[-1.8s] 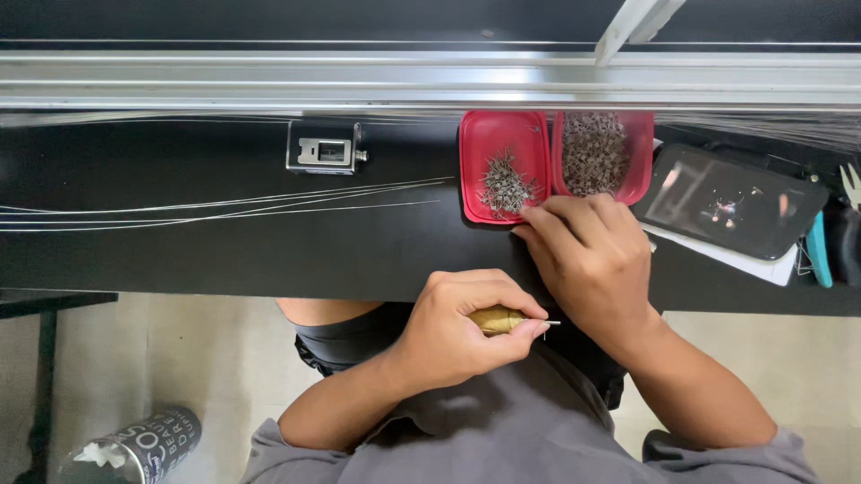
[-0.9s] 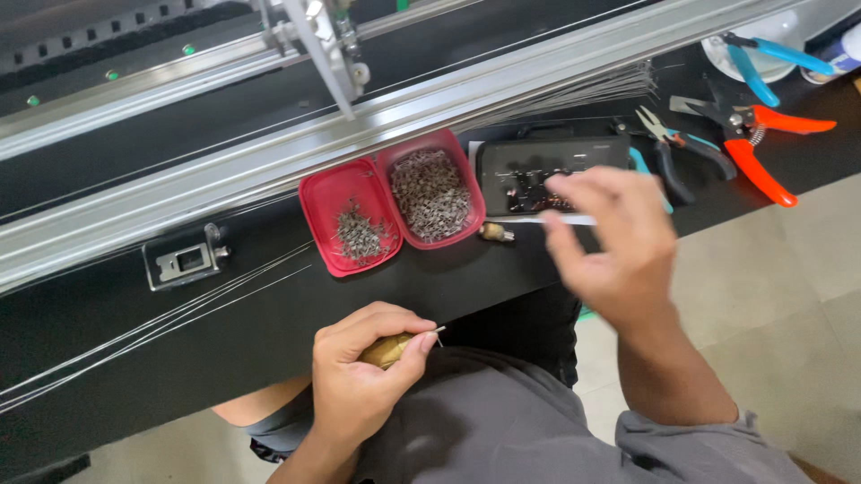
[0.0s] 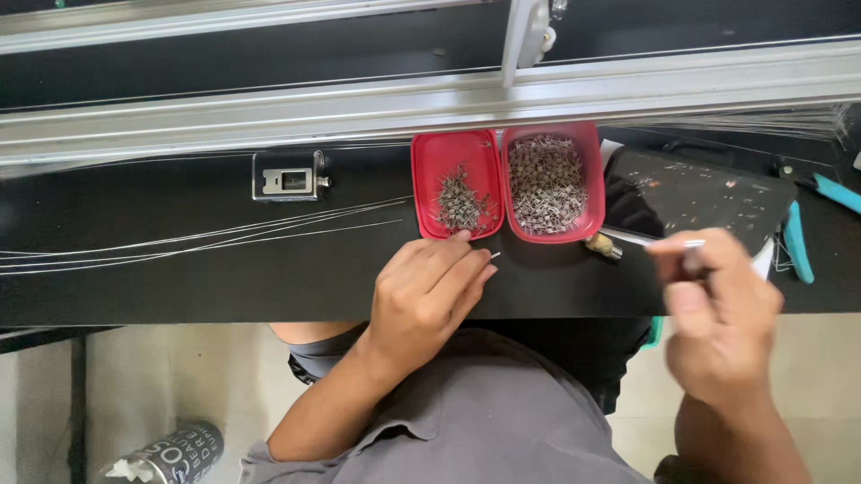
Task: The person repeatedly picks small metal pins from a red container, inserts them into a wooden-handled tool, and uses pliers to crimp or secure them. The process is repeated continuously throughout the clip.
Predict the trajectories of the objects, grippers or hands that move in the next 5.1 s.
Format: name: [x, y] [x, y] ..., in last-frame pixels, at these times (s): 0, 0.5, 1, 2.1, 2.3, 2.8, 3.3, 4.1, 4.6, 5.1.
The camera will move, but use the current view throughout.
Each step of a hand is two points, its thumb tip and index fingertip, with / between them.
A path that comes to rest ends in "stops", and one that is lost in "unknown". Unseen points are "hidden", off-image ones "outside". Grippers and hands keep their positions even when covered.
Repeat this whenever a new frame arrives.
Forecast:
wooden-handled pin tool: [490, 258] [484, 270] [486, 306] [454, 329] [456, 329] [450, 328] [455, 328] [463, 319] [474, 257] [478, 275]
black-handled flat-nose pliers: [693, 258] [567, 253] [560, 278] [512, 306] [513, 306] [509, 312] [514, 311] [520, 303] [592, 320] [591, 324]
shallow red lid with pins: [457, 184] [463, 201] [464, 233] stops
deep red container of pins: [553, 181] [556, 182] [555, 205] stops
left hand: [490, 268]/[485, 260] [483, 278]/[478, 269] [482, 315]/[478, 304] [474, 318]/[479, 288] [472, 316]/[476, 285] [464, 318]/[471, 295] [478, 322]/[486, 302] [484, 316]/[489, 291] [482, 260]/[518, 202] [466, 285]/[456, 288]
right hand: [709, 284]/[691, 255] [553, 246]/[552, 236] [558, 264]/[551, 259] [523, 327]/[502, 289] [524, 328]/[505, 289] [521, 333]/[500, 300] [523, 331]/[504, 314] [535, 323]/[512, 294] [604, 331]/[561, 313] [603, 335]/[562, 318]

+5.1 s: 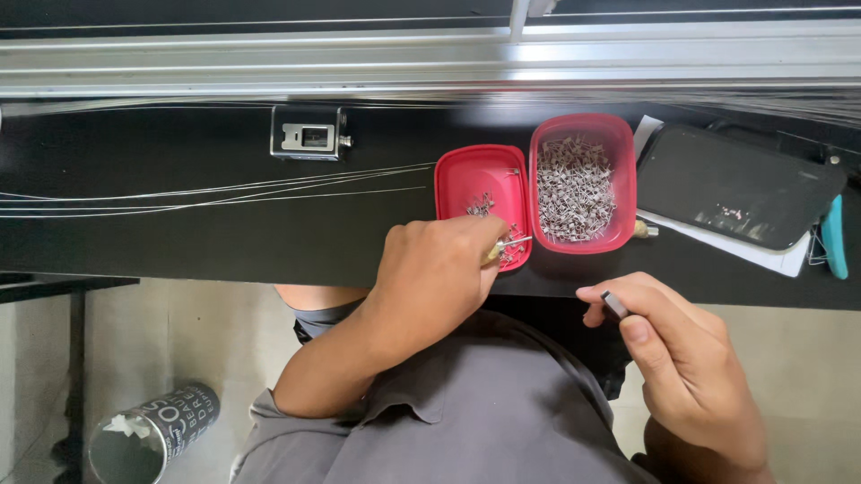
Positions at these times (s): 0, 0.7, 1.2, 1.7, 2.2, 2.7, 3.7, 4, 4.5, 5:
wooden-handled pin tool: [496, 250] [489, 248] [444, 253] [456, 307] [474, 312] [460, 299] [465, 301] [460, 296] [469, 297] [470, 295]
black-handled flat-nose pliers: [615, 307] [570, 308] [583, 263] [571, 265] [599, 285] [551, 283] [519, 288] [514, 286] [518, 285] [524, 284]
left hand: [482, 260]/[473, 262] [490, 253]/[501, 238] [486, 235]/[491, 232] [503, 303]/[502, 293] [501, 310]/[526, 277] [488, 288]/[500, 270] [483, 290]/[487, 271] [482, 290]/[491, 274] [484, 294]/[491, 271] [489, 296]/[496, 270]
right hand: [631, 318]/[585, 299] [598, 321]/[555, 296] [550, 283]/[542, 265] [509, 301]/[515, 287] [538, 292]/[538, 281] [557, 307]/[536, 254] [531, 309]/[513, 279] [530, 303]/[511, 279] [528, 305]/[510, 285] [537, 301]/[517, 284]

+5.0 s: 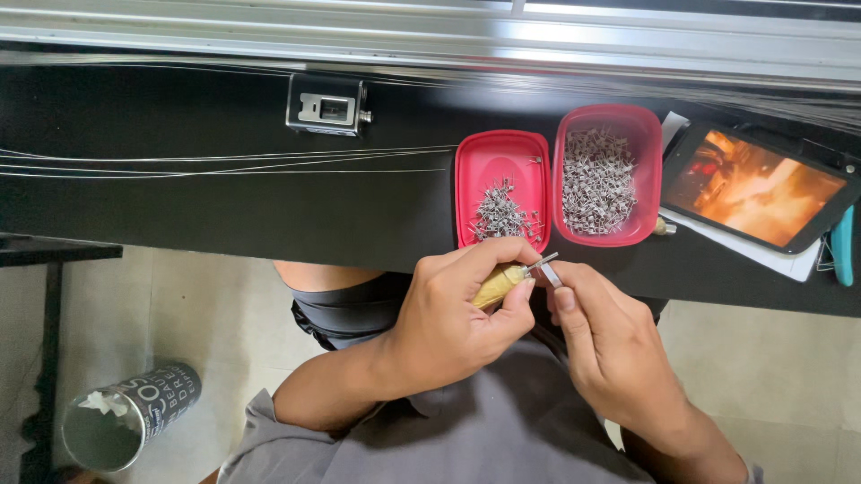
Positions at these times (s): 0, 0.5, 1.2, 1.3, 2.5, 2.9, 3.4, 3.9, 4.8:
wooden-handled pin tool: [502, 284] [512, 222] [535, 220] [525, 237] [498, 308] [494, 300] [525, 284] [497, 298] [505, 295]
black-handled flat-nose pliers: [550, 276] [645, 269] [645, 270] [649, 273] [632, 292] [556, 285] [556, 284] [542, 289] [556, 283]
left hand: [520, 285]/[531, 260] [518, 227]/[565, 161] [505, 219]/[503, 229] [516, 226]/[524, 223] [532, 307]/[555, 281] [521, 291]/[532, 268] [527, 286]/[544, 264] [514, 288]/[526, 267] [524, 292]/[535, 270]
right hand: [564, 294]/[542, 276] [660, 284]/[615, 272] [656, 287]/[611, 276] [639, 283]/[605, 273] [564, 302]/[584, 278] [565, 307]/[547, 271] [570, 311]/[547, 276] [555, 309]/[539, 281] [568, 302]/[541, 294]

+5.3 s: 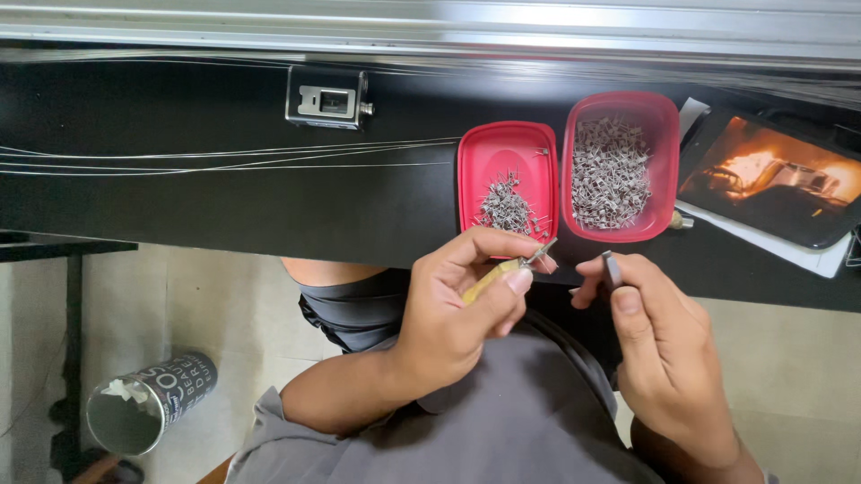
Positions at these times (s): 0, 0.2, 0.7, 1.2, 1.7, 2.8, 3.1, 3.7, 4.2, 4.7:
wooden-handled pin tool: [499, 277] [516, 303] [532, 281] [509, 306] [507, 294] [498, 169] [504, 175] [530, 307] [510, 298] [507, 296]
black-handled flat-nose pliers: [612, 273] [619, 274] [623, 279] [575, 287] [564, 282] [590, 293] [592, 289] [673, 284] [627, 263] [561, 278]
left hand: [529, 278]/[538, 258] [525, 277]/[548, 265] [531, 283]/[552, 267] [545, 299]/[551, 274] [540, 285]/[546, 268] [508, 173]/[509, 156] [506, 182]/[511, 176] [581, 320]/[593, 266] [552, 299]/[571, 276] [532, 286]/[550, 262]
right hand: [621, 290]/[583, 272] [632, 290]/[590, 275] [633, 296]/[593, 268] [593, 308]/[567, 281] [579, 304]/[556, 278] [610, 311]/[576, 294] [608, 306]/[572, 288] [615, 276]/[612, 270] [589, 296]/[612, 236] [572, 295]/[558, 259]

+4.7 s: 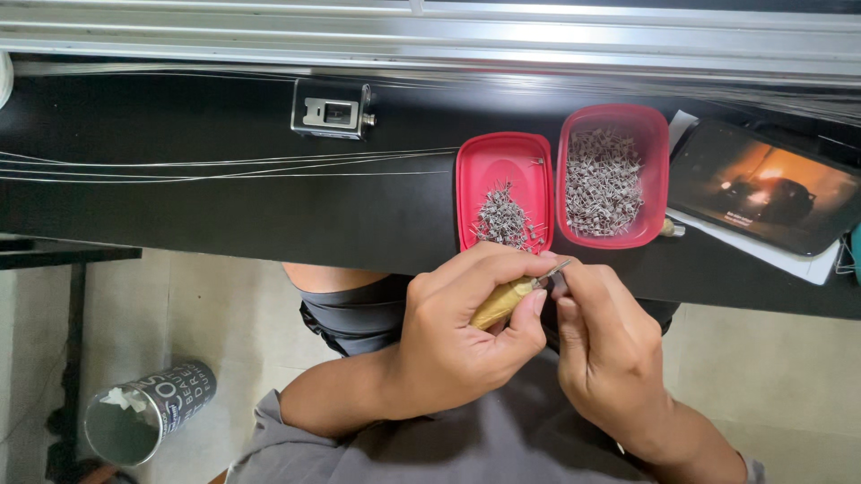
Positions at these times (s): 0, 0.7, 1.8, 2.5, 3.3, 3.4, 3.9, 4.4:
wooden-handled pin tool: [506, 300] [512, 297] [507, 291] [525, 240] [531, 236] [514, 231] [483, 230] [502, 284]
black-handled flat-nose pliers: [558, 284] [570, 285] [564, 287] [623, 274] [617, 282] [613, 280] [601, 253] [653, 263]
left hand: [530, 290]/[547, 267] [532, 287]/[544, 268] [533, 292]/[547, 269] [542, 241]/[573, 216] [534, 236]/[508, 242] [518, 239]/[508, 230] [522, 241]/[522, 246] [539, 282]/[562, 247]
right hand: [569, 301]/[556, 266] [583, 302]/[555, 288] [573, 304]/[547, 291] [634, 293]/[601, 285] [631, 297]/[591, 293] [622, 297]/[587, 291] [547, 257]/[550, 237] [580, 253]/[584, 246]

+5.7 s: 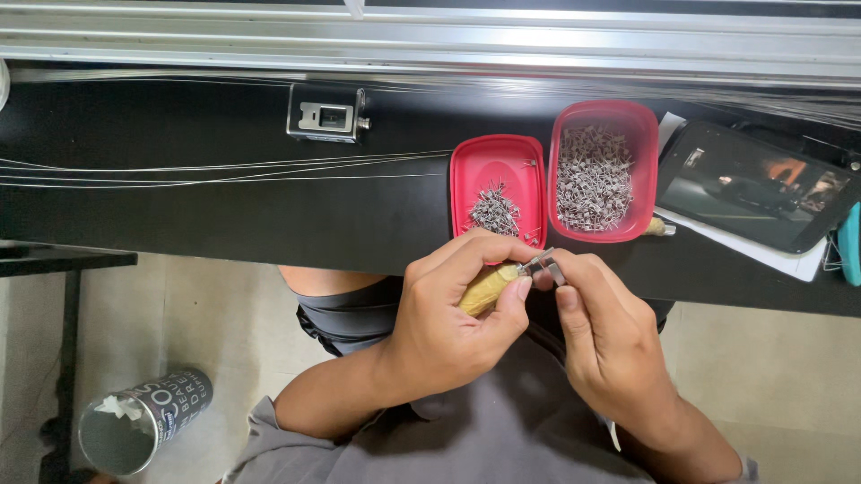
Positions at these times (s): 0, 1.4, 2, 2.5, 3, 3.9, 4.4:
wooden-handled pin tool: [492, 286] [506, 287] [503, 284] [529, 243] [524, 250] [502, 294] [507, 304]
black-handled flat-nose pliers: [556, 273] [552, 277] [555, 274] [631, 274] [619, 281] [633, 293] [640, 279]
left hand: [517, 277]/[533, 257] [528, 281]/[538, 262] [528, 283]/[538, 259] [531, 254]/[556, 195] [521, 253]/[514, 253] [551, 306]/[550, 269] [536, 300]/[564, 267]
right hand: [569, 287]/[545, 273] [563, 295]/[545, 275] [571, 289]/[546, 278] [644, 282]/[597, 270] [611, 285]/[587, 269] [567, 278]/[574, 279] [576, 278]/[583, 271]

